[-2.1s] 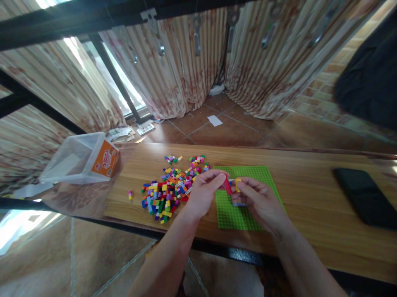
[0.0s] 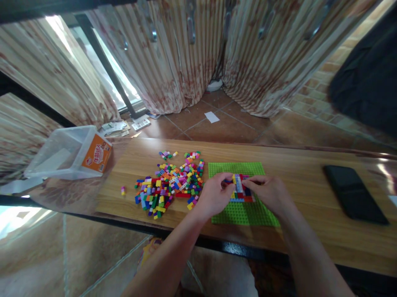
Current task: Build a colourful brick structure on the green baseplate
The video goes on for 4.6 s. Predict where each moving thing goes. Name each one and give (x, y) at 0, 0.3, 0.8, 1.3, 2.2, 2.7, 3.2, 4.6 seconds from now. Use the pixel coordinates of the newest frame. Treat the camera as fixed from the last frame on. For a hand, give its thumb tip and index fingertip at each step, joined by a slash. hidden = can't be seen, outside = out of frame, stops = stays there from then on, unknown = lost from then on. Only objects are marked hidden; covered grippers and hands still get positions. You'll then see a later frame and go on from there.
yellow brick: hidden hidden (264, 175) (255, 170) (242, 175) (244, 178) (243, 178) (247, 179)
left hand: (234, 186)/(237, 180) (234, 186)/(237, 179) (233, 185)/(237, 180) (233, 186)/(238, 179) (232, 187)/(237, 179) (232, 187)/(237, 178) (233, 187)/(238, 179) (158, 153)/(157, 147)
right hand: (243, 180)/(242, 184) (242, 180)/(242, 184) (258, 176)/(258, 169) (255, 173)/(254, 172) (246, 177)/(242, 176) (249, 177)/(245, 176) (246, 175)/(242, 175) (204, 203)/(198, 197)

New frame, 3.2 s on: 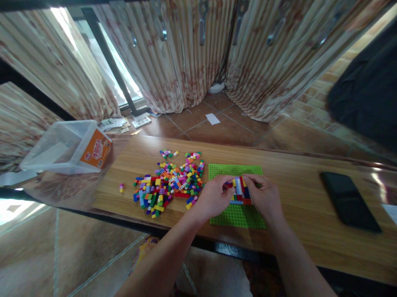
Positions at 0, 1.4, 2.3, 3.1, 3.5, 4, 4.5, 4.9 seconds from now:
dark green brick: hidden hidden hidden hidden hidden hidden (180, 184) (179, 172)
left hand: (233, 190)/(238, 181) (160, 151)/(160, 146) (93, 160)/(92, 158) (105, 156)/(106, 155) (114, 156)/(114, 153) (119, 156)/(120, 153) (123, 155)/(124, 153) (152, 158)/(154, 157)
right hand: (245, 178)/(242, 178) (204, 203)/(198, 198) (150, 201)/(143, 196) (170, 197)/(172, 189) (169, 196)/(170, 184) (173, 187)/(172, 182) (180, 186)/(173, 183) (176, 177)/(178, 173)

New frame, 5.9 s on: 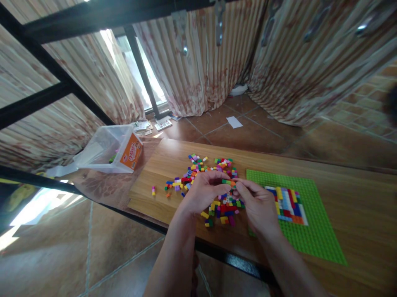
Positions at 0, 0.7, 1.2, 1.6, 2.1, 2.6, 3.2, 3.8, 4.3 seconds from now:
dark green brick: (233, 183) (231, 184) (230, 185) (208, 182) (220, 186) (211, 180) (215, 178) (219, 175) (217, 173)
lime green brick: hidden hidden hidden hidden (223, 186) (215, 179) (229, 180) (237, 178) (310, 193)
left hand: (234, 187)/(231, 180) (234, 183)/(232, 188) (227, 184)/(228, 189) (213, 187)/(217, 179) (224, 194)/(235, 183) (215, 188)/(225, 172) (225, 189)/(236, 169) (222, 182)/(229, 170) (220, 180)/(226, 172)
right hand: (236, 183)/(234, 180) (235, 182)/(232, 180) (232, 184)/(228, 182) (222, 189)/(219, 184) (227, 186)/(223, 185) (222, 189)/(218, 185) (228, 184)/(227, 177) (234, 181)/(236, 173) (309, 197)/(305, 188)

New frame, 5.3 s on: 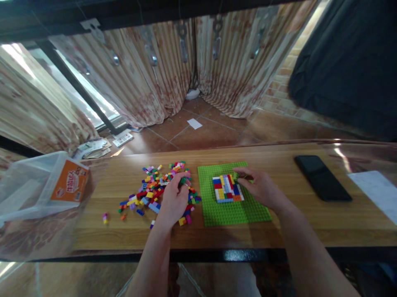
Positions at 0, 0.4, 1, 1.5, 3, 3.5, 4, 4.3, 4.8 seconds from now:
dark green brick: (184, 181) (184, 181) (184, 181) (184, 181) (200, 180) (205, 182) (183, 181) (183, 183) (195, 186)
left hand: (184, 186)/(191, 177) (185, 187)/(191, 177) (185, 187)/(192, 178) (185, 187)/(192, 178) (204, 183)/(204, 175) (210, 186)/(209, 176) (187, 185)/(187, 178) (186, 187)/(186, 181) (194, 189)/(198, 183)
right hand: (239, 179)/(231, 172) (237, 181)/(228, 174) (239, 181)/(230, 162) (238, 175)/(233, 160) (238, 170)/(235, 172) (211, 184)/(211, 186) (195, 194)/(193, 197) (191, 194)/(187, 194) (197, 192)/(196, 182)

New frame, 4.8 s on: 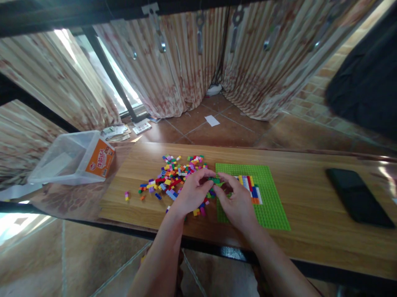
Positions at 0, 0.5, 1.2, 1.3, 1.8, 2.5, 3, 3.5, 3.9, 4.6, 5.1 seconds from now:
dark green brick: (215, 180) (226, 178) (236, 179) stops
blue brick: hidden hidden hidden hidden hidden hidden hidden hidden (162, 189) (213, 181) (196, 174)
left hand: (212, 183)/(218, 177) (226, 182)/(227, 177) (237, 186)/(239, 186) (235, 186)/(238, 183) (237, 184)/(239, 177) (238, 184)/(238, 178) (219, 178)/(220, 175) (154, 197)/(159, 194) (161, 198)/(165, 197) (219, 185)/(215, 185) (203, 179)/(199, 180)
right hand: (216, 186)/(215, 176) (242, 178)/(241, 174) (265, 174)/(260, 172) (263, 175)/(259, 173) (244, 175)/(248, 171) (239, 176)/(243, 173) (240, 177)/(246, 176) (248, 178)/(254, 175) (249, 177)/(252, 174) (216, 184)/(214, 184) (212, 186)/(211, 187)

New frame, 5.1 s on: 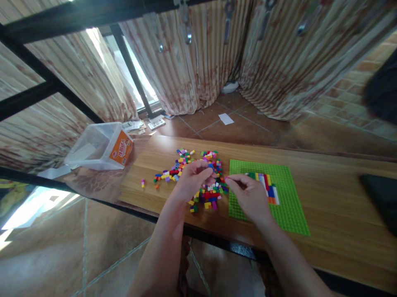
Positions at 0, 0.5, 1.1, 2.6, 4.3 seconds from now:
blue brick: (211, 167) (207, 168) (222, 177) (251, 175) (248, 176)
left hand: (218, 171)/(213, 172) (210, 172)/(207, 167) (226, 180)/(228, 175) (251, 186)/(245, 168) (256, 192)/(244, 169)
right hand: (226, 179)/(224, 182) (217, 183)/(214, 179) (221, 184)/(219, 174) (250, 176)/(248, 170) (252, 174)/(248, 172)

